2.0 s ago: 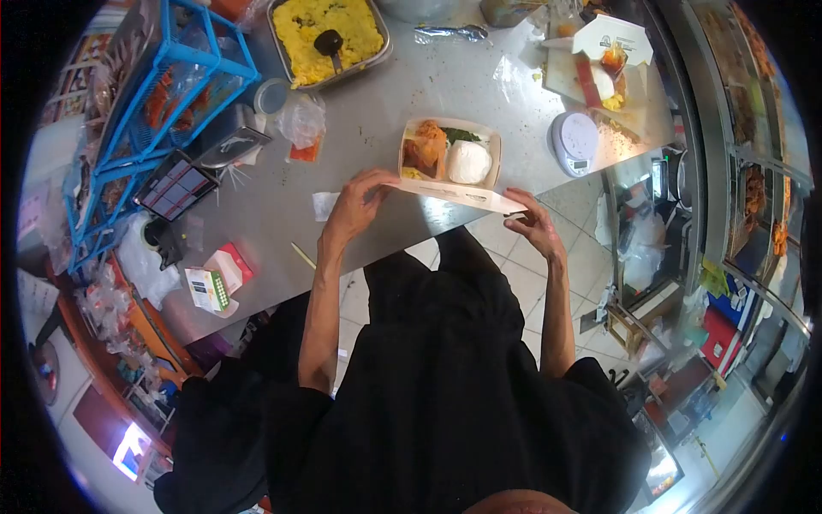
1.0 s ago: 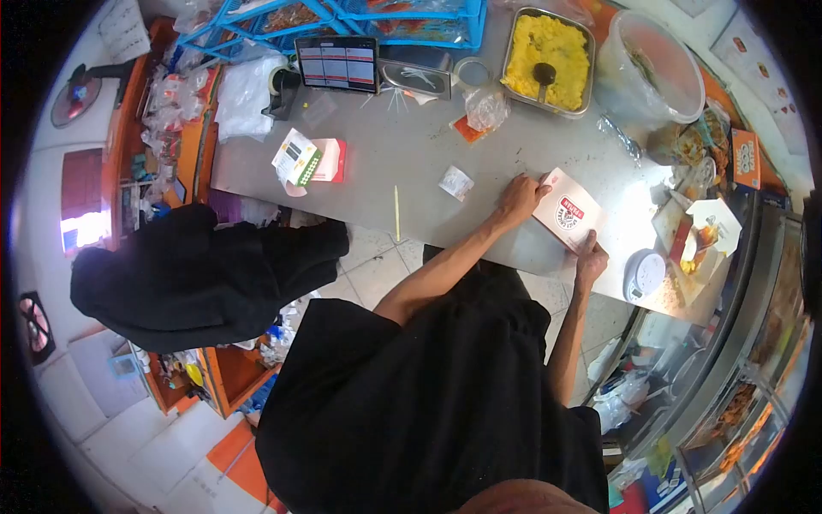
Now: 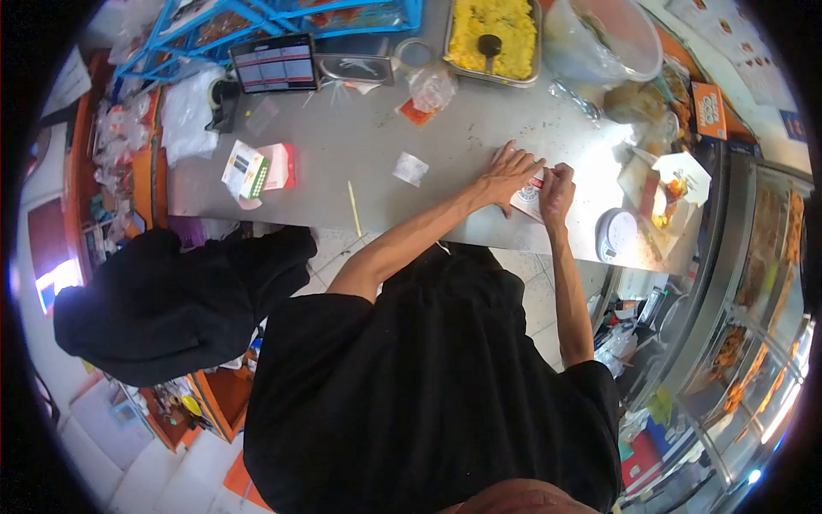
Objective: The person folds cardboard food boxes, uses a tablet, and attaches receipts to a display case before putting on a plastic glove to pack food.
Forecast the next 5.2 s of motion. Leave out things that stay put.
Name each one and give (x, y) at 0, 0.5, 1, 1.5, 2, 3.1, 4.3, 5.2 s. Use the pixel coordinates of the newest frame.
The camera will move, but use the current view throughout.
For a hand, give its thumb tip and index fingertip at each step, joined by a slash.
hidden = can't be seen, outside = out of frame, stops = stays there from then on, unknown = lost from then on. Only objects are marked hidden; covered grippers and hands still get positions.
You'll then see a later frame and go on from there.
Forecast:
white and red meal box: (527, 188) (412, 136) (383, 136) (384, 140) (375, 162) (331, 154) (330, 147) (330, 147)
white and red meal box: (673, 193) (673, 193) (673, 193) (673, 193) (673, 193) (668, 193) (558, 211) (561, 207)
left hand: (511, 200)/(541, 162) (383, 164)/(374, 106) (335, 152)/(316, 109) (341, 150)/(328, 108) (318, 146)/(319, 117) (360, 167)/(352, 134) (520, 160)/(524, 149) (527, 175)/(525, 166)
right hand: (547, 167)/(556, 164) (393, 111)/(398, 104) (212, 114)/(215, 113) (224, 142)/(224, 144) (332, 119)/(308, 98) (641, 198)/(647, 202) (562, 229)/(571, 220) (561, 230)/(576, 222)

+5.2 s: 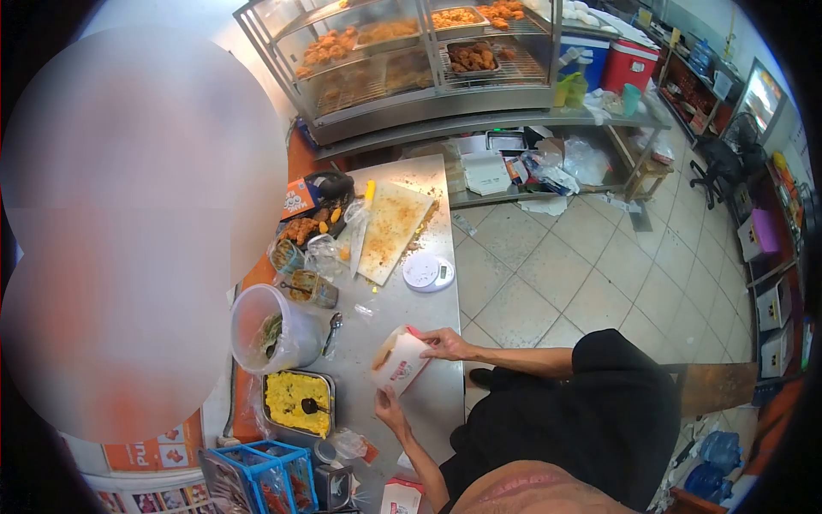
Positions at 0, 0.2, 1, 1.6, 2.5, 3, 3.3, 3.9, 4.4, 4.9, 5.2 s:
white and red meal box: (401, 361) (403, 362) (400, 360) (391, 372) outside (390, 513) (393, 509) outside (394, 513) (400, 504) (395, 504)
left hand: (390, 383)/(387, 380) (383, 385)/(385, 380) (374, 363)/(372, 362) (371, 364)/(367, 362) (405, 505)/(363, 500) (395, 510)/(372, 510) (398, 509)/(373, 508) outside unknown
right hand: (421, 353)/(414, 336) (420, 349)/(416, 337) (392, 342)/(393, 335) (383, 346)/(385, 343) (354, 498)/(350, 494) outside outside outside (373, 504)/outside (378, 495)/(371, 499) (372, 481)/(355, 477)

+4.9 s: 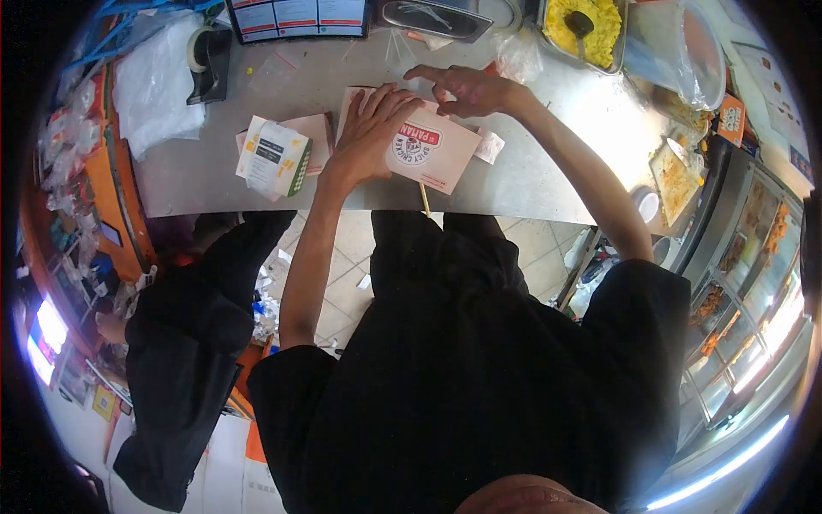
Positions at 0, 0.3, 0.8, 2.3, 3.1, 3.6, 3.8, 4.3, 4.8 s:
white and red meal box: (424, 145) (423, 137) (407, 118) stops
white printed receipt: (489, 145) (489, 145) (517, 181) (362, 141) (372, 147) stops
left hand: (389, 164)/(416, 99) (397, 157)/(410, 94) (402, 167)/(388, 140) (373, 157)/(371, 141) (377, 160)/(378, 150) (375, 159)/(374, 150) (377, 161)/(377, 153) (376, 159)/(375, 150) (381, 165)/(377, 153)
right hand: (443, 109)/(431, 92) (463, 94)/(469, 63) (530, 149)/(533, 136) (343, 66)/(328, 35) (288, 58)/(269, 28) (277, 49)/(263, 26) stops

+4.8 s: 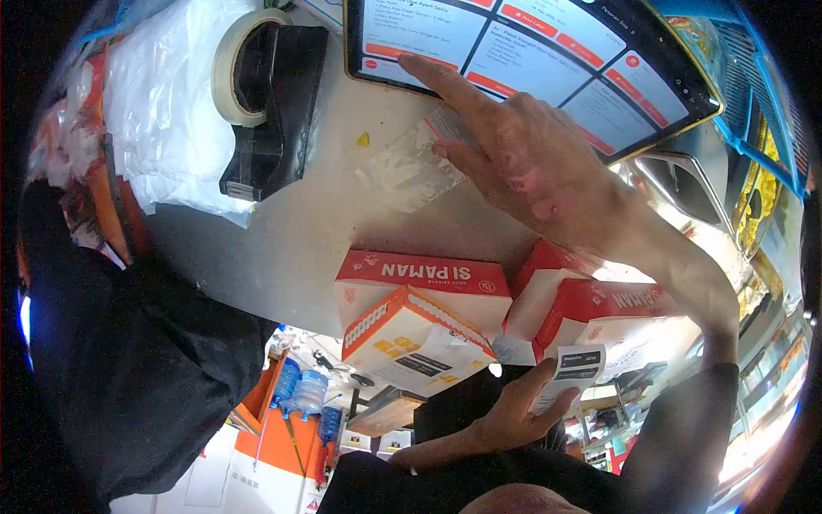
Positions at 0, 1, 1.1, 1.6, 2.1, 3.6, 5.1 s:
white printed receipt: (573, 375) (572, 375) (571, 376) (572, 375) (539, 426) (604, 433) (620, 335)
left hand: (570, 394)/(561, 364) (572, 391)/(564, 366) (571, 391)/(563, 367) (572, 389)/(566, 363) (543, 423)/(538, 400) (585, 432)/(580, 422) (571, 380)/(567, 368)
right hand: (454, 149)/(430, 70) (468, 152)/(441, 72) (477, 152)/(450, 79) (411, 207)/(396, 158) (254, 170)/(275, 152) (656, 360)/(661, 334) (559, 404)/(597, 373)

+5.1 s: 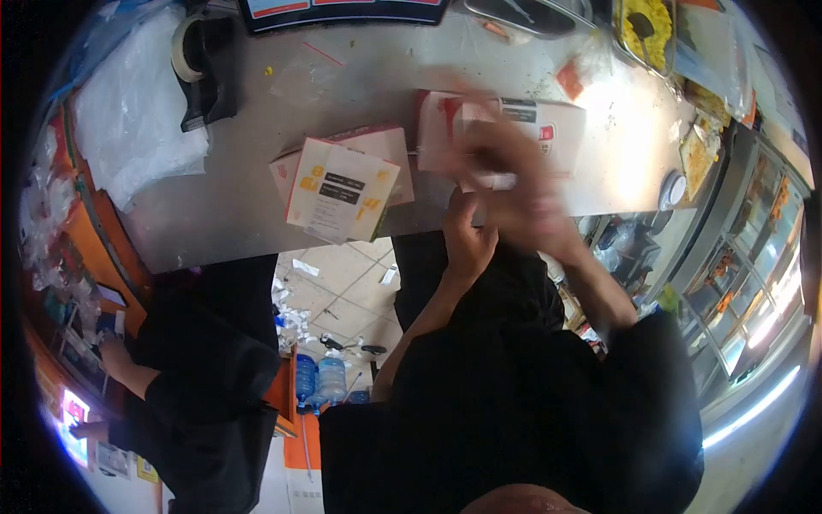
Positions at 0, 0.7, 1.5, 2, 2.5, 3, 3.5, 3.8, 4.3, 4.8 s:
white and red meal box: (520, 139) (519, 146) (505, 147) (505, 147) (505, 147) (505, 147) (505, 147) hidden hidden hidden
white printed receipt: (514, 128) (530, 141) (523, 146) (523, 146) (523, 146) (523, 146) hidden hidden hidden hidden
left hand: (499, 195)/(492, 188) (504, 206)/(495, 188) (520, 248)/(509, 256) (518, 243)/(509, 256) (526, 273)/(523, 275) (518, 288)/(514, 294) (409, 138)/(406, 134) (403, 82)/(394, 75) (424, 95)/(411, 73) (412, 86)/(410, 85)
right hand: (448, 162)/(449, 109) (543, 165)/(595, 122) (588, 159)/(594, 160) (529, 226)/(551, 218) (545, 247)/(560, 240) (573, 261)/(567, 267) (511, 166)/(511, 166) (483, 165)/(484, 160) (472, 162)/(473, 159) (471, 163)/(471, 160)

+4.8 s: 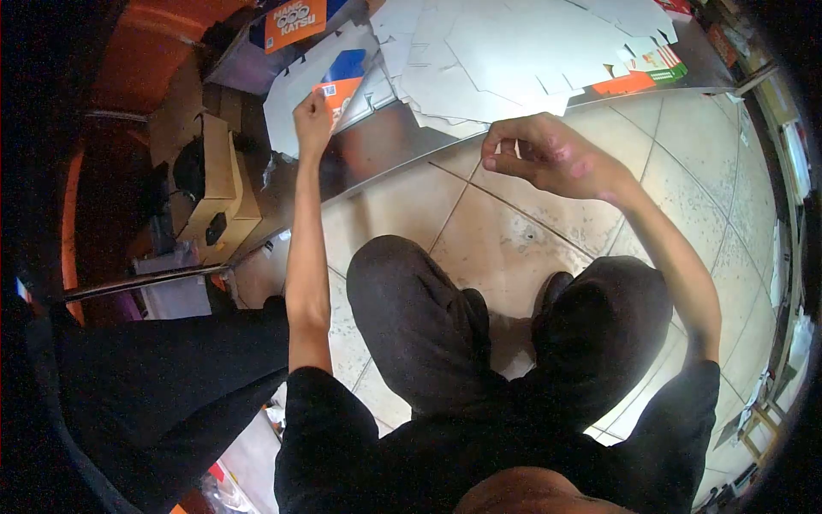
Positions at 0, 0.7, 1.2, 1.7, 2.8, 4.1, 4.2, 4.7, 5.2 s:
flat white cardboard box blank: (327, 87) (369, 136) (376, 131) (386, 82) hidden hidden hidden hidden hidden
blue and orange cardboard box: (295, 21) (295, 21) (295, 21) (289, 23) (278, 87) (374, 77) (442, 99) (466, 71) (471, 121)
left hand: (325, 87)/(336, 95) (387, 66)/(367, 92) (386, 72)/(370, 91) (298, 24)/(298, 26) (188, 64)/(257, 48) (387, 180)/(377, 54) (446, 198)/(444, 103) (427, 181)/(438, 109) (286, 71)/(342, 85)
right hand: (488, 162)/(490, 158) (388, 128)/(381, 115) (389, 127)/(385, 125) (436, 54)/(438, 51) (334, 119)/(288, 52) (540, 5)/(571, 10) (595, 39)/(609, 62) (627, 68)/(629, 93) (397, 311)/(356, 248)

